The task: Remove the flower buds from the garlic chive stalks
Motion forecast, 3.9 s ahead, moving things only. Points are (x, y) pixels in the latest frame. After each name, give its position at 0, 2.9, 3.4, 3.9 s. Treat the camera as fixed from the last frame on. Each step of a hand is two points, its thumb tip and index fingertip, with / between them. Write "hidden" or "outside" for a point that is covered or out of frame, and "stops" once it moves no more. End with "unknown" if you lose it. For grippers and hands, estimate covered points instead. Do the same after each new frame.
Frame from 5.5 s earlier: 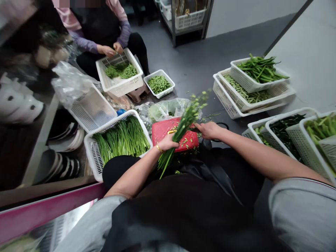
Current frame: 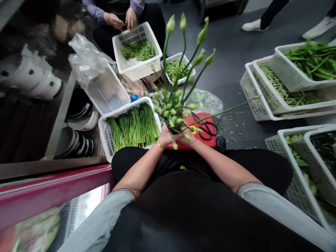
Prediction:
large bunch of garlic chives: (174, 115) (165, 123) (173, 128) (175, 143)
left hand: (186, 136)/(182, 125) (179, 154)/(179, 135) (169, 169)/(168, 157) (172, 177)/(165, 170)

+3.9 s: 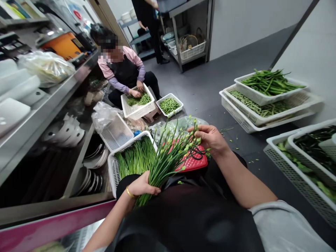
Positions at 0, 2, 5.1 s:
large bunch of garlic chives: (162, 165) hidden (150, 163)
right hand: (193, 134)/(187, 131) (140, 128)/(153, 126) (164, 67)/(175, 82)

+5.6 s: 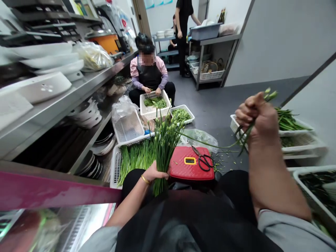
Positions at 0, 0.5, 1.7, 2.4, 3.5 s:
large bunch of garlic chives: (163, 154) (161, 153) (168, 157) (168, 162) (164, 161)
small bunch of garlic chives: (248, 130) (240, 137) (214, 126) (226, 120) (271, 111)
left hand: (168, 177)/(168, 170) (166, 176)/(166, 170) (170, 185)/(170, 180) (170, 189)/(170, 183) (164, 187)/(165, 181)
right hand: (268, 90)/(261, 108) (238, 99)/(233, 106) (226, 95)/(227, 104) (243, 84)/(239, 96) (321, 57)/(309, 88)

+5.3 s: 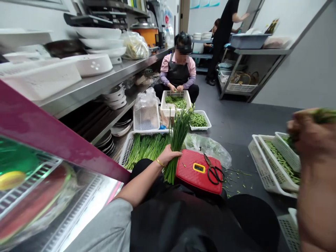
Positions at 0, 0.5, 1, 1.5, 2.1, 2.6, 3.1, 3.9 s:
large bunch of garlic chives: (175, 143) (175, 147) (178, 152) (178, 155) (177, 155) (179, 156) (178, 155) (175, 152)
small bunch of garlic chives: (302, 130) (223, 153) (212, 146) (215, 146) (260, 142) (266, 133) (264, 158) (314, 138)
left hand: (184, 155)/(181, 152) (182, 161)/(180, 158) (183, 167)/(182, 162) (184, 169)/(182, 163) (182, 171)/(181, 165) (182, 175)/(183, 168) (182, 173)/(181, 167) (179, 168)/(179, 163)
right hand: (279, 118)/(284, 118) (227, 126)/(221, 127) (201, 122)/(205, 124) (203, 125)/(208, 130) (296, 111)/(282, 117) (323, 104)/(307, 115) (237, 123)/(230, 126) outside

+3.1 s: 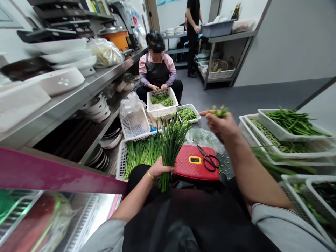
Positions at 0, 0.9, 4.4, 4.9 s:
small bunch of garlic chives: (239, 139) (279, 110) hidden (198, 138)
right hand: (209, 111)/(207, 115) (326, 70)/(310, 87) unknown

